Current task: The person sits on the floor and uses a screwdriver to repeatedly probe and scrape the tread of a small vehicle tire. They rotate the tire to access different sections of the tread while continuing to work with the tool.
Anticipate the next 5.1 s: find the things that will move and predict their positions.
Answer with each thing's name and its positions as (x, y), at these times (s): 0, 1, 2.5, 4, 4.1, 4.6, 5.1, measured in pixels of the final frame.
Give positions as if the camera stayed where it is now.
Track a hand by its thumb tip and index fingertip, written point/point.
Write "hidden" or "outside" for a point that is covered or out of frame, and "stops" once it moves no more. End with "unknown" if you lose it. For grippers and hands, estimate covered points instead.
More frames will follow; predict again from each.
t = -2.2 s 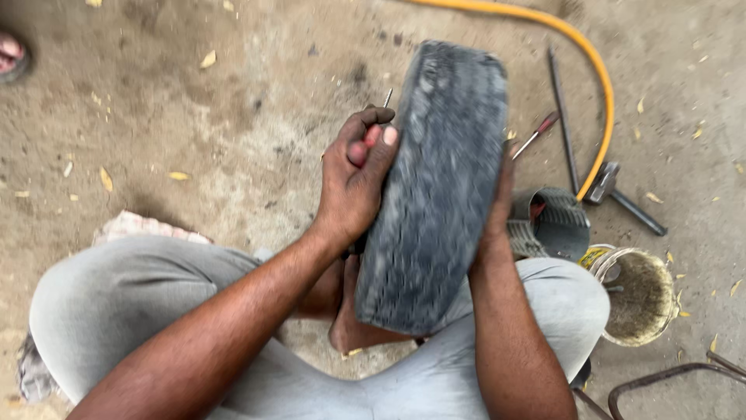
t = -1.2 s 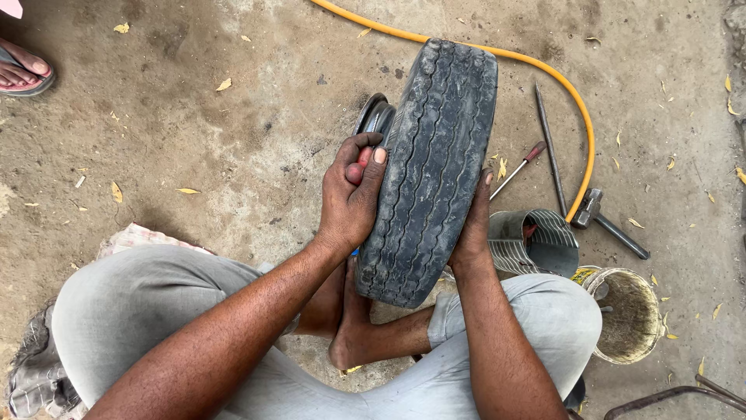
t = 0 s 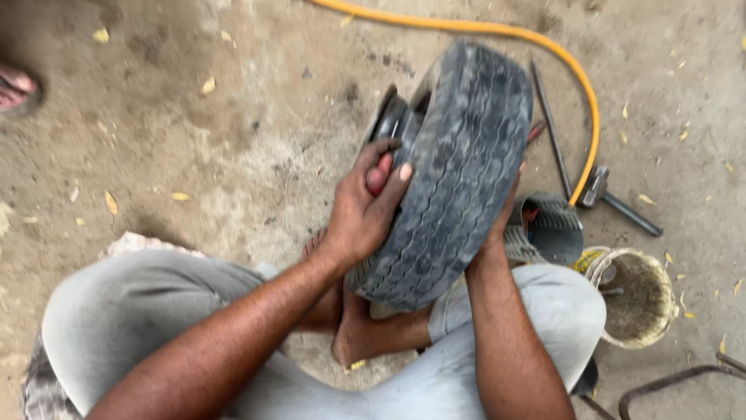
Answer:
small worn tire on metal rim: (449, 175) (449, 171) (428, 181) (448, 166) (449, 166) (445, 162) (442, 215)
red-handled screwdriver: (380, 171) (377, 169) (352, 170) (377, 161) (378, 167) (368, 166) (377, 190)
left hand: (405, 171)/(396, 148) (402, 169)/(396, 151) (376, 153)/(380, 147) (402, 158)/(396, 143) (402, 160)/(394, 145) (391, 161)/(387, 148) (402, 186)/(406, 170)
right hand: (519, 161)/(477, 134) (519, 168)/(478, 144) (498, 173)/(445, 155) (517, 177)/(462, 155) (515, 179)/(467, 155) (511, 181)/(465, 155) (523, 188)/(473, 158)

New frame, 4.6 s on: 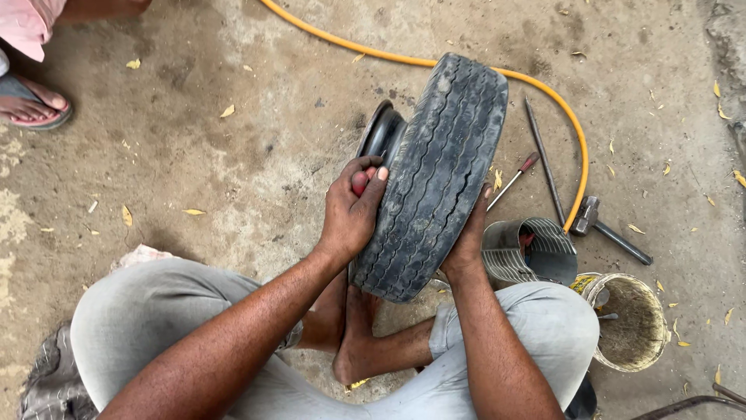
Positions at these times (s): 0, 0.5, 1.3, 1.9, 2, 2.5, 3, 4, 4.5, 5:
small worn tire on metal rim: (432, 177) (430, 222) (427, 183) (427, 207) (421, 226) (435, 181) (429, 179) (419, 200) (418, 185) (420, 190)
red-handled screwdriver: (362, 178) (370, 198) (359, 178) (360, 183) (367, 182) (368, 175) (366, 177) (357, 172) stops
left hand: (383, 174)/(379, 164) (393, 193)/(397, 182) (381, 172)/(381, 164) (385, 171)/(386, 164) (386, 171)/(386, 164) (390, 171)/(384, 156) (387, 173)/(382, 160) (382, 156)/(380, 146) (370, 157)/(373, 150) (373, 158)/(374, 154)
right hand: (491, 194)/(451, 174) (501, 198)/(457, 174) (484, 186)/(452, 173) (493, 196)/(450, 172) (490, 196)/(457, 174) (495, 194)/(452, 172) (486, 194)/(447, 174) (481, 189)/(445, 173) (478, 192)/(433, 176) (477, 192)/(433, 180)

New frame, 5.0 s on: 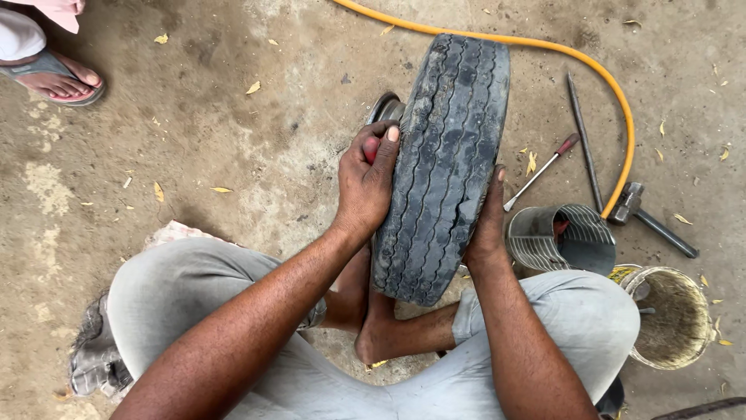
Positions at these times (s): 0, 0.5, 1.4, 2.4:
small worn tire on metal rim: (443, 168) (457, 161) (470, 163) (465, 162)
red-handled screwdriver: (372, 147) (389, 164) (408, 161) (400, 154)
left hand: (394, 131)/(395, 127) (414, 153)/(409, 144) (427, 163)/(418, 140) (421, 148)/(407, 124)
right hand: (504, 171)/(457, 157) (515, 169)/(477, 152) (539, 161)/(495, 134) (531, 165)/(497, 144)

